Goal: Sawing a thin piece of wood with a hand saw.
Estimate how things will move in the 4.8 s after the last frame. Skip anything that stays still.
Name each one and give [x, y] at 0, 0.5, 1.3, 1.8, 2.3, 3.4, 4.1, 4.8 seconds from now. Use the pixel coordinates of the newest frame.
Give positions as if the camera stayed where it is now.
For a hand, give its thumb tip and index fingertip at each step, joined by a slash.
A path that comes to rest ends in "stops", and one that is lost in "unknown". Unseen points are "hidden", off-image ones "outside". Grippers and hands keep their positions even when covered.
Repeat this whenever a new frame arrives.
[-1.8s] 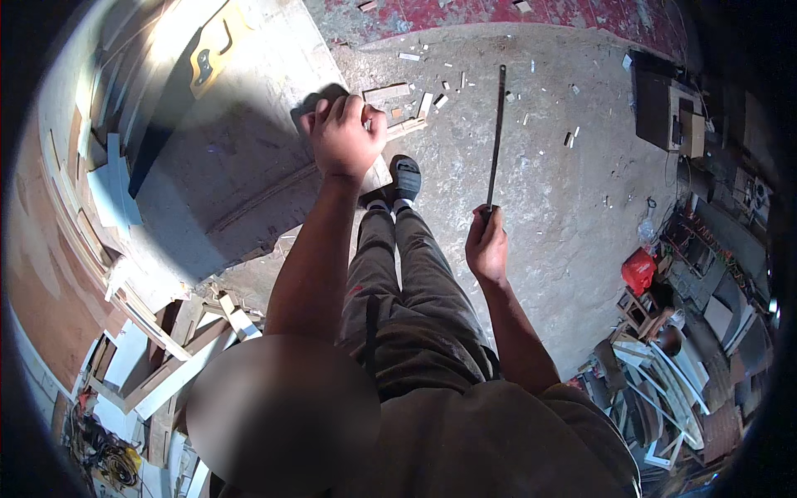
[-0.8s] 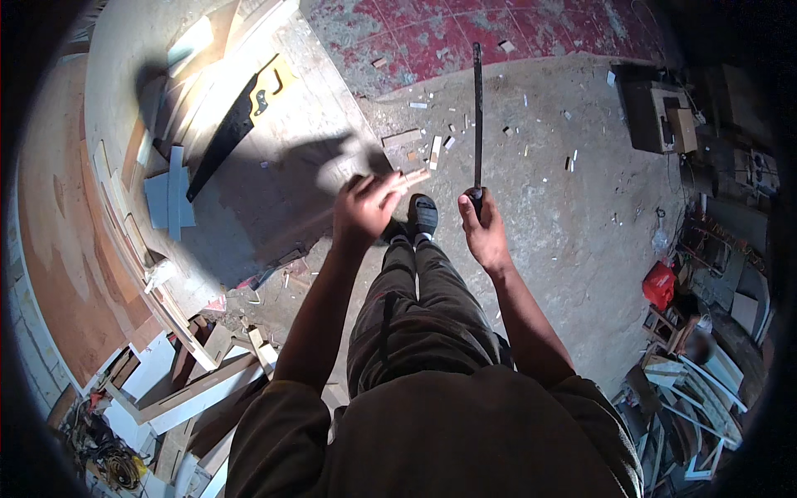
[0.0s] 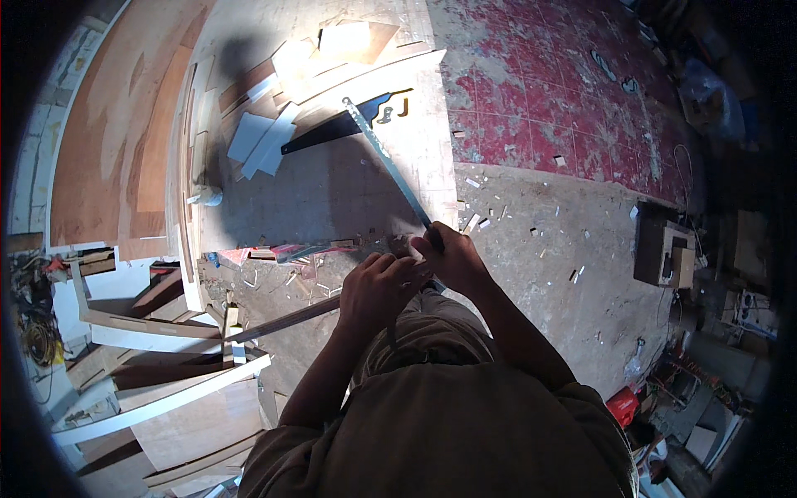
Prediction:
narrow hacksaw blade with black handle: [392, 169] [387, 174] [397, 157] [339, 183] [340, 213] [462, 221] [455, 210] [459, 205]
long thin wooden strip: [331, 304] [325, 317] [325, 281] [317, 260] [312, 261] [400, 210] [397, 201] [407, 205]
left hand: [422, 278]/[414, 264] [413, 296]/[397, 284] [336, 245]/[345, 226] [336, 221]/[343, 199] [341, 230]/[341, 229] [454, 212]/[456, 199] [441, 177]/[439, 172] [447, 179]/[443, 174]
right hand: [411, 242]/[430, 246] [395, 260]/[408, 254] [434, 231]/[438, 225] [422, 243]/[420, 250] [419, 249]/[421, 245] [473, 249]/[475, 256] [464, 251]/[466, 258] [471, 239]/[469, 238]

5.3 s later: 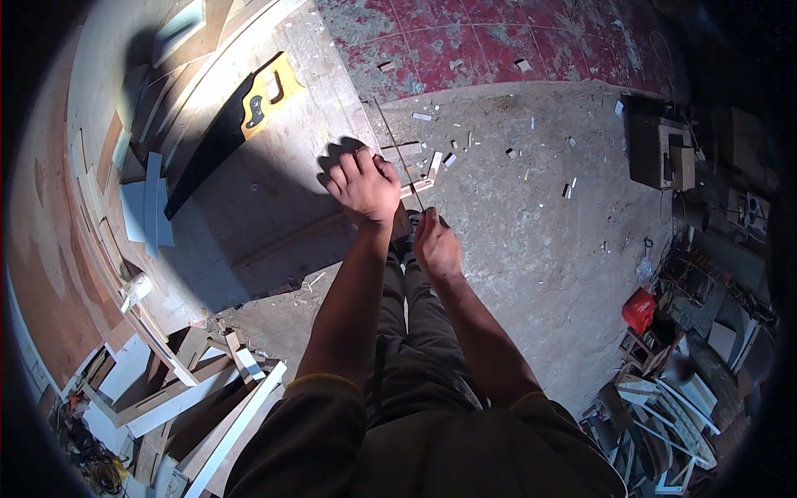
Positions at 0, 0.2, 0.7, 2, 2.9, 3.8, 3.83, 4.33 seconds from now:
narrow hacksaw blade with black handle: [403, 166] [401, 159] [408, 163] [410, 174] [416, 198] [413, 195] [404, 170] [407, 178]
right hand: [421, 215]/[426, 210] [421, 218]/[426, 213] [419, 223]/[428, 219] [425, 233]/[431, 234] [429, 253]/[439, 241] [427, 242]/[436, 234] [424, 235]/[434, 226] [418, 231]/[426, 223]

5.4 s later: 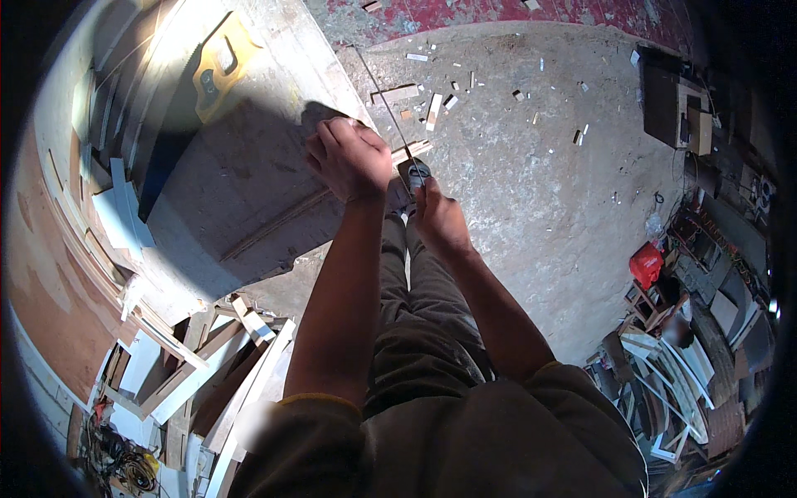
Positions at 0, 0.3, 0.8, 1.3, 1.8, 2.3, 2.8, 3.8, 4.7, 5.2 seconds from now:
narrow hacksaw blade with black handle: [396, 124] [399, 134] [383, 100] [395, 133] [432, 88] [447, 88] [448, 76] [409, 135] stops
left hand: [356, 127]/[349, 125] [356, 131]/[351, 128] [357, 124]/[349, 122] [354, 128]/[348, 126] [354, 123]/[345, 122] [359, 121]/[354, 121] [368, 129]/[365, 129] [373, 140]/[369, 133] stops
right hand: [412, 189]/[422, 181] [417, 193]/[425, 184] [407, 171]/[416, 167] [411, 183]/[420, 181] [425, 165]/[427, 172] [424, 149]/[419, 151] [427, 155]/[422, 146] [431, 209]/[437, 194] [428, 205]/[434, 192] [425, 207]/[432, 191]

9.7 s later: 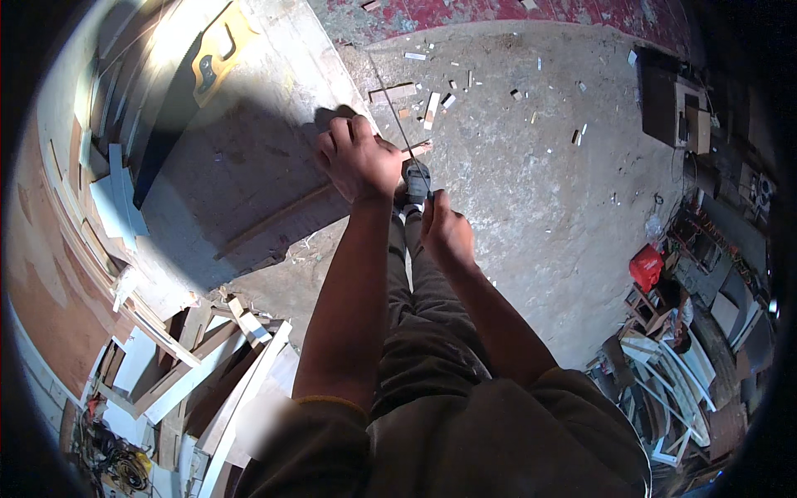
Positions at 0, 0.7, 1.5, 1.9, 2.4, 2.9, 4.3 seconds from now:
narrow hacksaw blade with black handle: [401, 129] [396, 113] [392, 96] [394, 103] [409, 132] [392, 116] [443, 104]
left hand: [372, 140]/[362, 129] [373, 139]/[365, 128] [374, 136]/[365, 126] [374, 138]/[365, 127] [389, 137]/[367, 132] [372, 135]/[364, 127] [389, 144]/[379, 124]
right hand: [419, 196]/[432, 192] [417, 189]/[428, 186] [412, 177]/[424, 172] [414, 181]/[426, 177] [423, 201]/[432, 197] [423, 187]/[433, 183] [453, 176]/[459, 175]

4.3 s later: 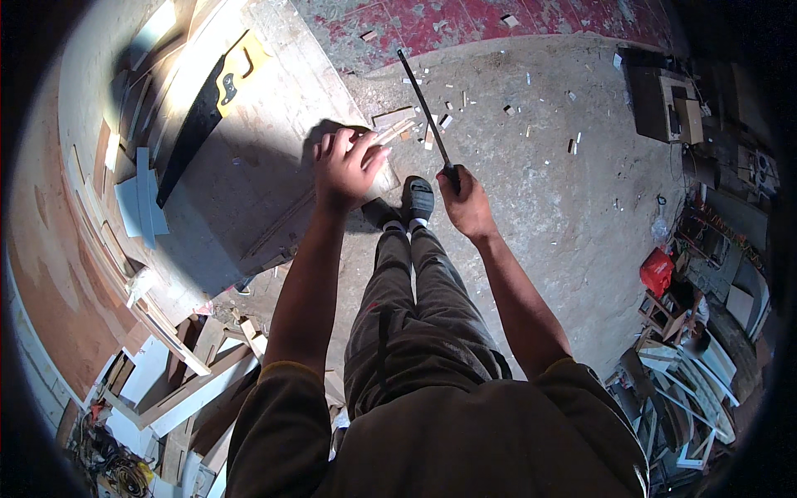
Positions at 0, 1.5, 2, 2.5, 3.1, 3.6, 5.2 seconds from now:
narrow hacksaw blade with black handle: [427, 115] [389, 132] stops
left hand: [383, 153]/[373, 135] [357, 115]/[353, 113] [360, 128]/[355, 113] [371, 136]/[366, 124] stops
right hand: [441, 177]/[448, 178] [416, 182]/[423, 178] [414, 187]/[421, 180] [415, 192]/[421, 187] stops

